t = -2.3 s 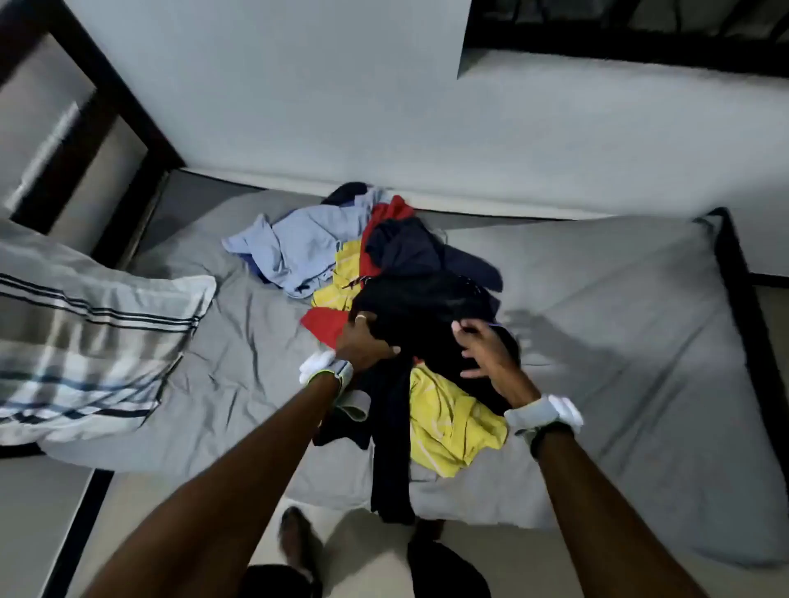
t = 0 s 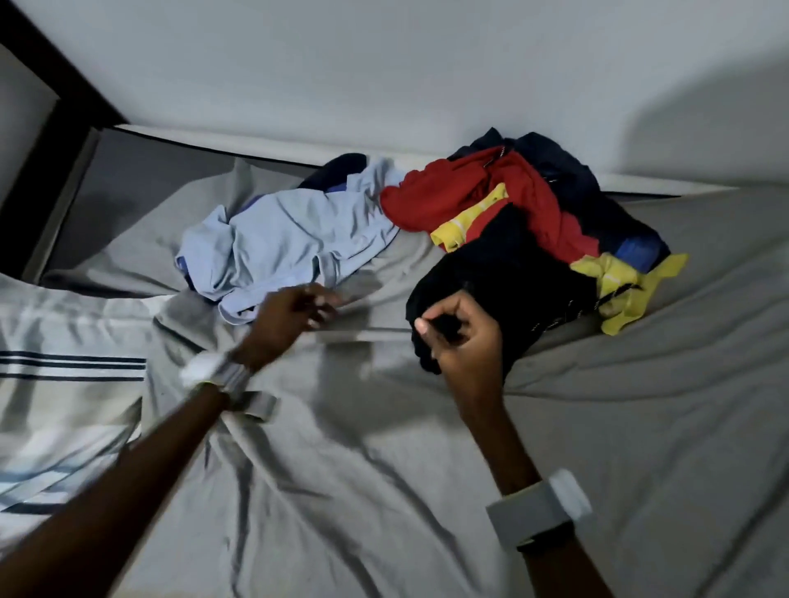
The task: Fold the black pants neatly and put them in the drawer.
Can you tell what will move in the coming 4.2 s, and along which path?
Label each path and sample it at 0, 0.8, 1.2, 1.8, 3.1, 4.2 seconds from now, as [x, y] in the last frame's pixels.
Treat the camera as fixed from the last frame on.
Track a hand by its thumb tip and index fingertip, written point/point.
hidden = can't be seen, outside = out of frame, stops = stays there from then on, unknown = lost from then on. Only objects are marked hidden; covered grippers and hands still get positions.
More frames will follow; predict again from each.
black pants: [499, 296] [478, 358] [475, 380] hidden hidden hidden
left hand: [334, 308]/[340, 304] [395, 400]/[431, 359] [171, 397]/[180, 327] outside unknown
right hand: [425, 320]/[436, 324] [456, 421]/[468, 421] [452, 434]/[459, 440] outside unknown

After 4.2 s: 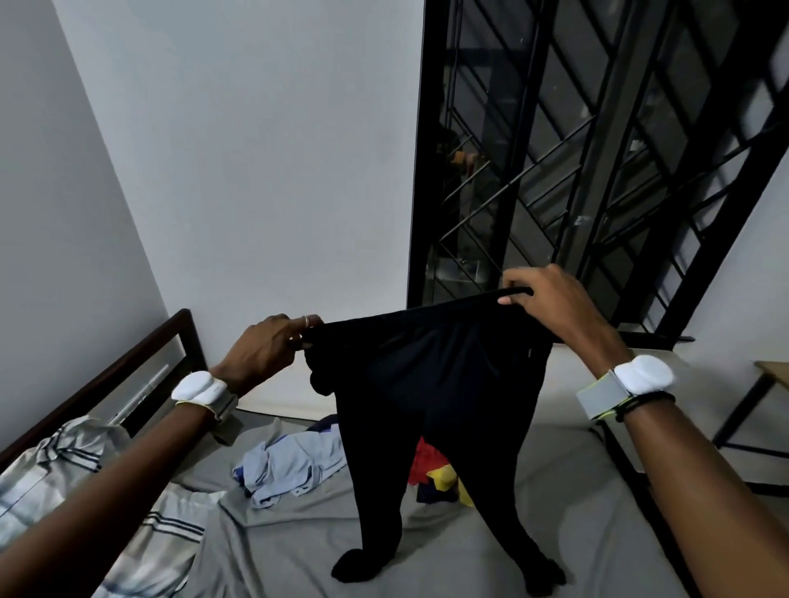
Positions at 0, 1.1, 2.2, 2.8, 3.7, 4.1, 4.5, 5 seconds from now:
black pants: [432, 388] [415, 384] [425, 453] [428, 424] [446, 420] [379, 401] [299, 420] [221, 426]
left hand: [289, 346]/[319, 332] [308, 301]/[281, 296] [329, 434]/[310, 438] [250, 365]/[314, 350] [392, 409]/[379, 401] [275, 350]/[268, 351] [189, 398]/[187, 393] [80, 410]/[87, 400]
right hand: [500, 304]/[513, 296] [514, 287]/[519, 288] [519, 340]/[519, 338] [557, 321]/[561, 312] [540, 306]/[539, 298] [501, 305]/[486, 300] [394, 328]/[387, 327] [295, 337]/[296, 338]

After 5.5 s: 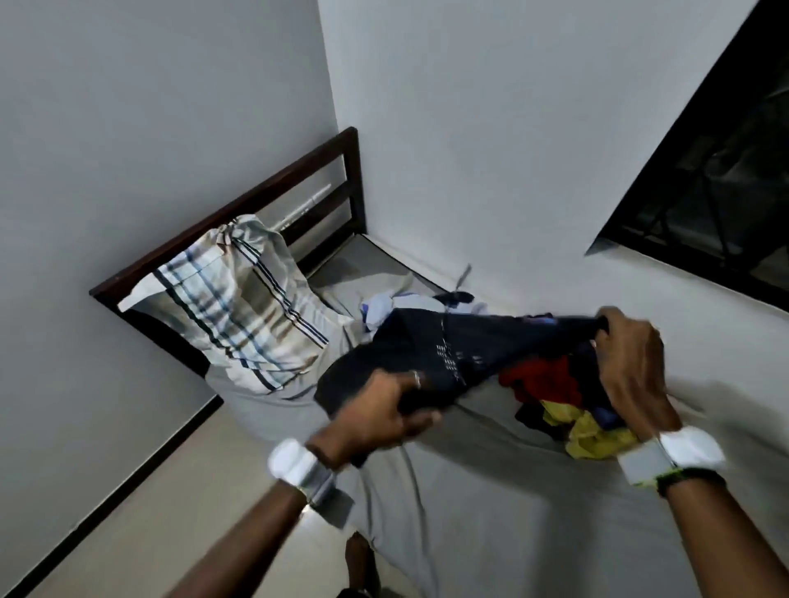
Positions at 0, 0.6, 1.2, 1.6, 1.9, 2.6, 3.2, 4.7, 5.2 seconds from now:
black pants: [432, 358] [585, 522] [632, 446] [630, 459] [581, 447] [581, 490] [589, 488] outside [734, 591]
left hand: [436, 413]/[430, 399] [537, 493]/[551, 495] [613, 342]/[663, 339] [572, 336]/[629, 339] [555, 339]/[615, 338] [577, 358]/[600, 343] [508, 354]/[549, 344] outside [717, 383]/[760, 369]
right hand: [614, 339]/[611, 330] [776, 487]/[749, 462] [714, 331]/[690, 322] [781, 362]/[690, 341] [653, 401]/[619, 393] [646, 453]/[632, 386] [651, 447]/[683, 461] outside [727, 416]/outside

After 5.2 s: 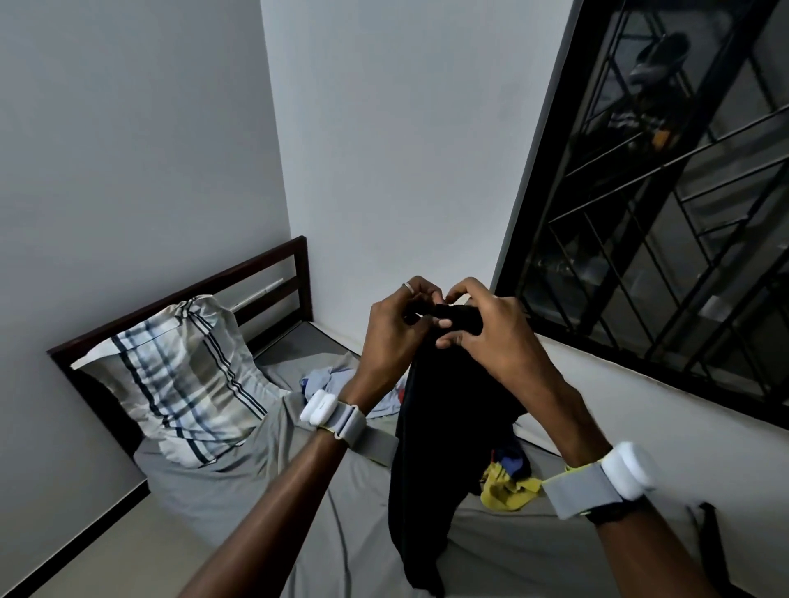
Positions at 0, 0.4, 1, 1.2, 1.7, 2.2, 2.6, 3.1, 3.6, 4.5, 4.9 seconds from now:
black pants: [450, 425] [477, 424] [496, 433] [495, 431] [508, 433] [424, 400] [392, 461] [362, 575] [400, 560] [400, 564] [376, 561]
left hand: [433, 323]/[437, 309] [446, 412]/[433, 394] [479, 443]/[475, 403] [457, 424]/[458, 418] [467, 440]/[438, 446] [341, 376]/[340, 375] [334, 436]/[335, 435] [340, 509]/[338, 509] [400, 509]/[401, 507] [383, 524]/[392, 516] [377, 523]/[374, 521]
right hand: [438, 337]/[452, 301] [469, 321]/[467, 303] [492, 321]/[488, 307] [502, 319]/[502, 303] [521, 310]/[523, 296] [526, 343]/[539, 337] [485, 456]/[496, 451] [459, 593]/[464, 592] [495, 570]/[512, 584] outside/[507, 597] [388, 536]/[390, 520]

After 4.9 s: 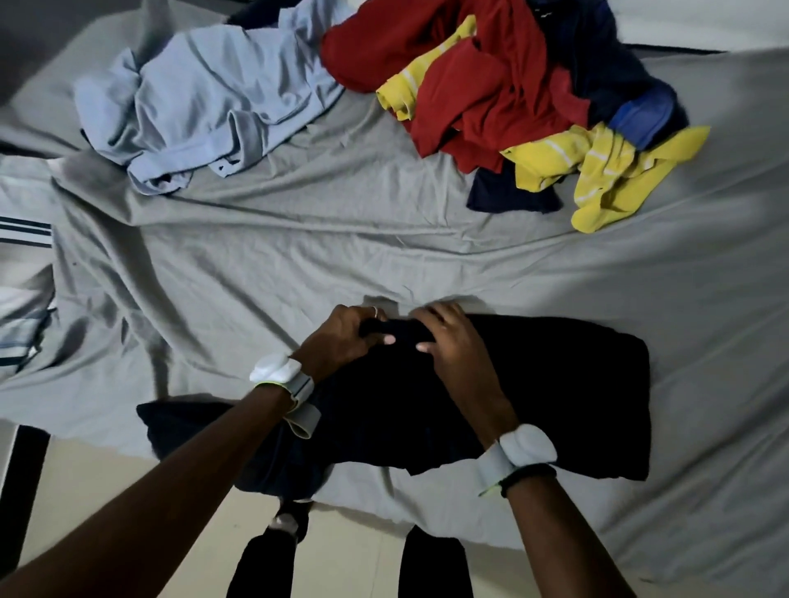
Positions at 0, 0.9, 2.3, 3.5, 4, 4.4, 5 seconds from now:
black pants: [413, 401] [364, 404] [236, 365] [155, 361] [223, 366] [259, 366] [377, 387]
left hand: [391, 339]/[384, 334] [258, 427]/[263, 412] [55, 355]/[79, 326] [53, 369]/[66, 329] [16, 356]/[29, 319] [154, 344]/[170, 331] [506, 356]/[503, 318]
right hand: [420, 350]/[414, 324] [398, 346]/[395, 355] [216, 335]/[208, 331] [69, 335]/[78, 336] [84, 345]/[73, 311] [246, 363]/[250, 357] [560, 443]/[570, 475]

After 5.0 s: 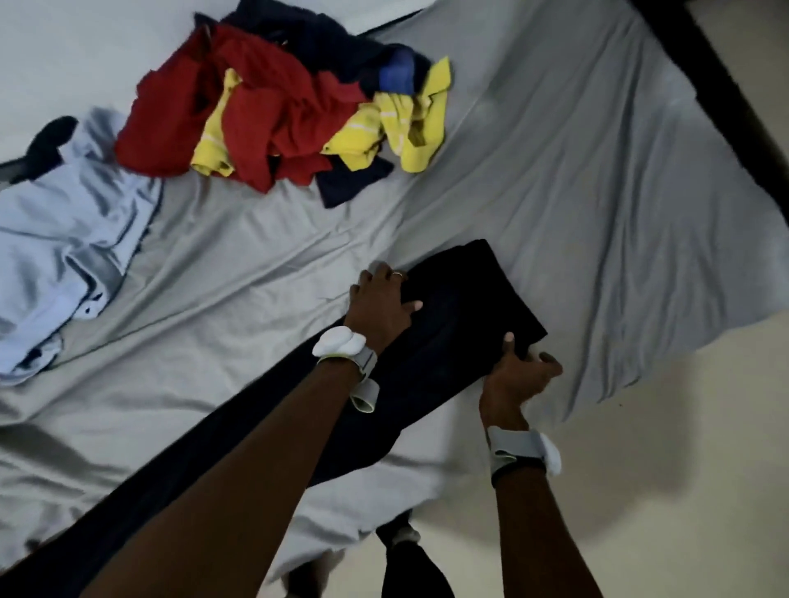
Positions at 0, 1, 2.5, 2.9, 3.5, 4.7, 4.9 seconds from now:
black pants: [345, 401] [513, 288] [467, 307] [442, 320] [424, 331] [382, 367] [381, 365]
left hand: [419, 300]/[399, 276] [590, 182]/[569, 164] [403, 283]/[383, 278] [365, 316]/[361, 303] [285, 341]/[308, 308] [196, 454]/[204, 447] [200, 484]/[201, 460]
right hand: [504, 336]/[528, 354] [628, 238]/[633, 241] [506, 354]/[506, 376] [455, 372]/[457, 396] [401, 409]/[401, 425] [271, 477]/[269, 485] [215, 495]/[220, 502]

